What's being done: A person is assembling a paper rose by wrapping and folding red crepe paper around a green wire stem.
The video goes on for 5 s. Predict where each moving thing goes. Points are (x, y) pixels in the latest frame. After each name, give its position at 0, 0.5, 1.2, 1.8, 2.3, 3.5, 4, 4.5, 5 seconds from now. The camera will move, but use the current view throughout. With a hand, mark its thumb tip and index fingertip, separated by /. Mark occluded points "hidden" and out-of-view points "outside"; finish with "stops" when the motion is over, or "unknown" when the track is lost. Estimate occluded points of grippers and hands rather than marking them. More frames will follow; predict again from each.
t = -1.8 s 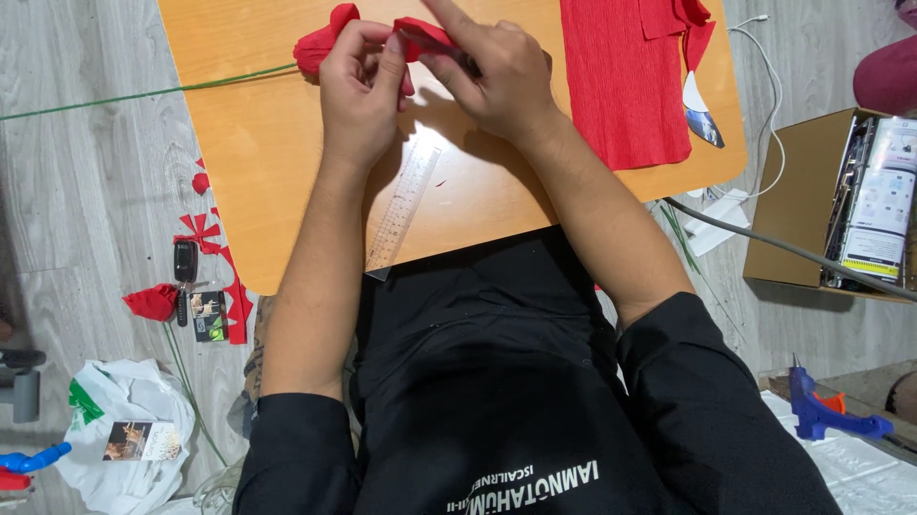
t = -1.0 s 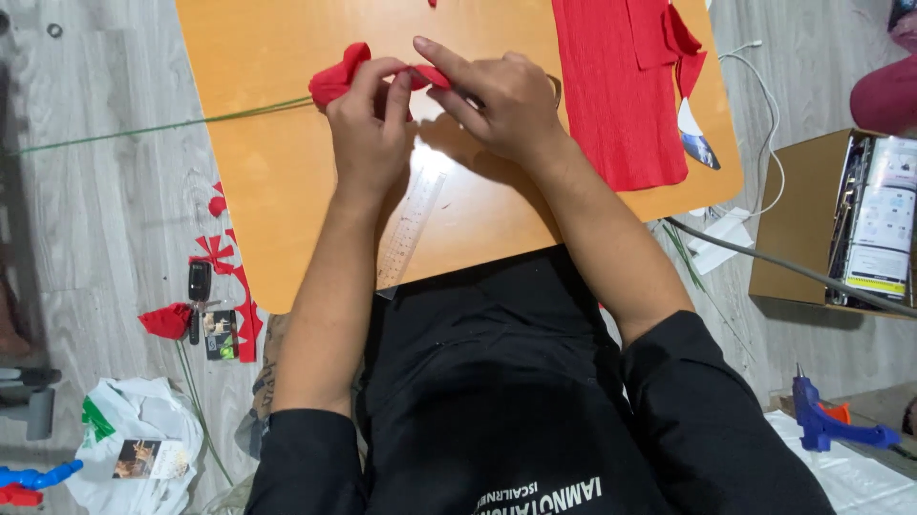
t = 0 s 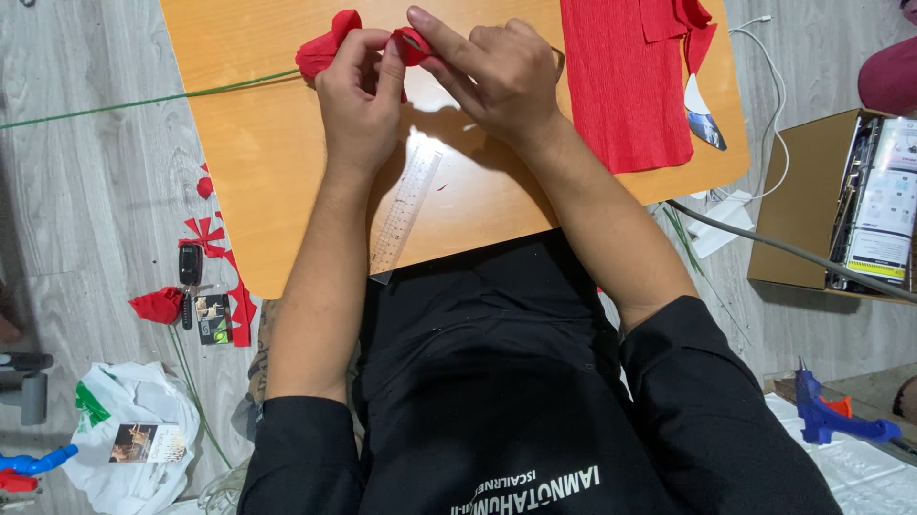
red crepe paper petal: (411, 44) (389, 22) (402, 21) (410, 40) (380, 17) (413, 36) (403, 34) (406, 33) (373, 23)
metal scissors: (484, 66) (480, 75) (489, 67) (484, 73) (488, 54) (482, 60) (486, 57) (479, 61) (492, 36)
left hand: (402, 44)/(405, 49) (372, 33)/(382, 22) (392, 45)/(406, 39) (403, 46)/(416, 48) (363, 28)/(381, 22) (396, 41)/(395, 26) (384, 36)/(381, 23) (388, 38)/(384, 23) (350, 26)/(347, 10)
right hand: (420, 54)/(418, 14) (417, 79)/outside (427, 58)/(436, 15) (417, 61)/(420, 13) (437, 47)/outside (427, 45)/(420, 4) (428, 44)/(422, 11) (422, 48)/(417, 9) (447, 18)/(453, 25)

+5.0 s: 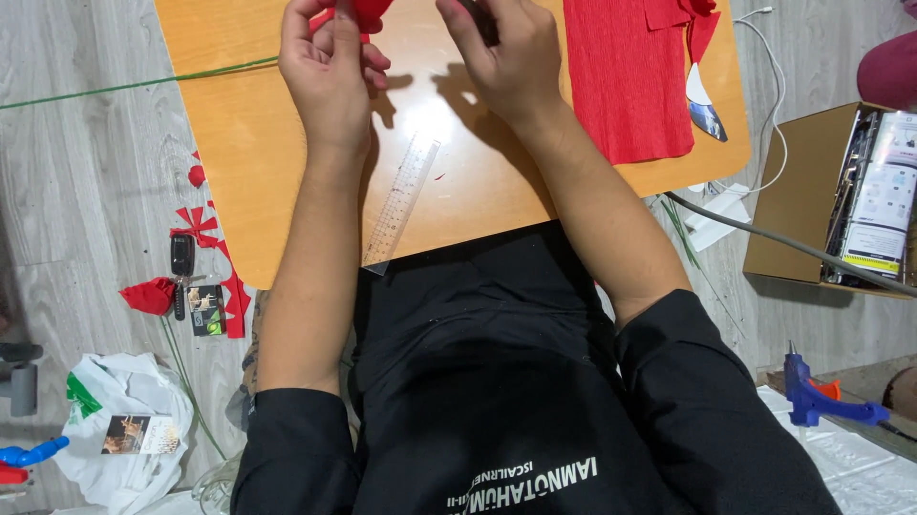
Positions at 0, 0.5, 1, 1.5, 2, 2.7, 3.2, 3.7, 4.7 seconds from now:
red crepe paper petal: (368, 9) (385, 11) (422, 25) (410, 18) (426, 6) (408, 14) (429, 4) (415, 34) (408, 39)
metal scissors: (490, 23) (489, 64) stops
left hand: (344, 12)/outside (365, 22)/(354, 1) (405, 44)/(397, 27) (408, 40)/(407, 25) (414, 52)/(417, 35) (410, 47)/(411, 28) (419, 50)/(420, 29) (408, 63)/outside (416, 50)/(420, 29)
right hand: (444, 4)/(450, 11) (419, 37)/(430, 30) (422, 38)/(413, 30) (425, 33)/(419, 18) (426, 34)/(426, 28) (419, 35)/(420, 23) (425, 31)/(425, 20) (430, 35)/(431, 14) (425, 52)/(426, 39)

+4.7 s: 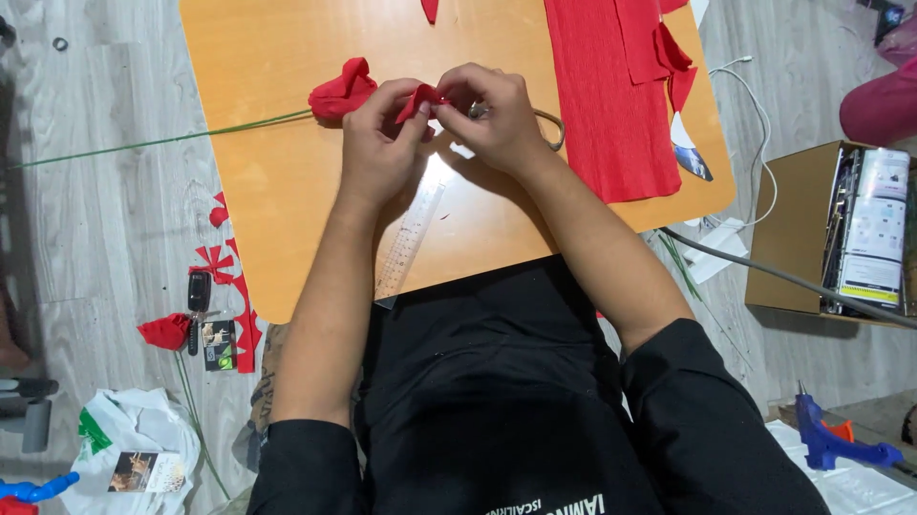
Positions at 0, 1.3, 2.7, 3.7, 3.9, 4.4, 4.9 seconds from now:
red crepe paper petal: (421, 100) (429, 87) (449, 85) (445, 78) (444, 80) (413, 65) (419, 80)
left hand: (428, 110)/(432, 91) (420, 105)/(415, 82) (426, 99)/(424, 83) (438, 105)/(432, 97) (438, 107)/(432, 101) (409, 91)/(406, 77) (413, 103)/(413, 83)
right hand: (436, 110)/(437, 100) (438, 98)/(438, 85) (447, 95)/(452, 91) (446, 97)/(451, 87) (445, 94)/(452, 91) (439, 95)/(442, 69) (425, 114)/(430, 110)

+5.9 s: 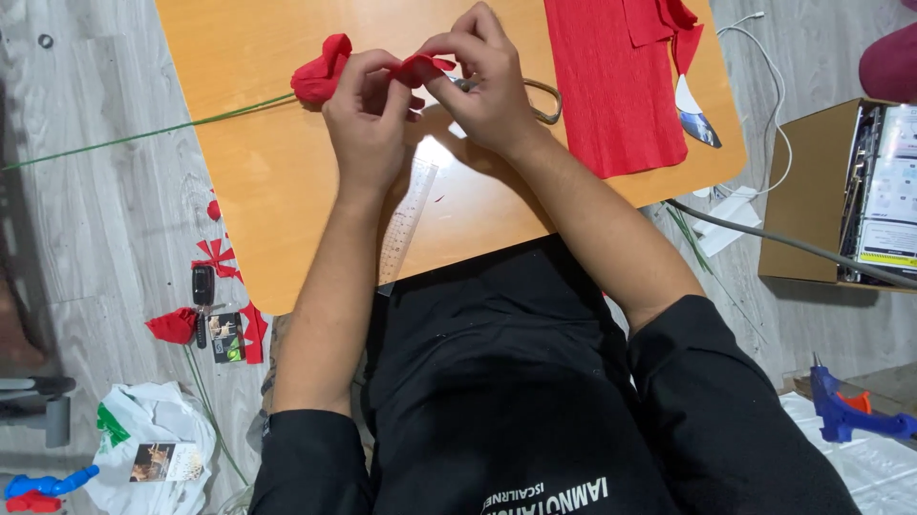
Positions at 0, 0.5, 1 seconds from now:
red crepe paper petal: (420, 69) (422, 67) (433, 43)
right hand: (426, 73)/(421, 60) (429, 69)/(428, 59) (437, 47)/(441, 46)

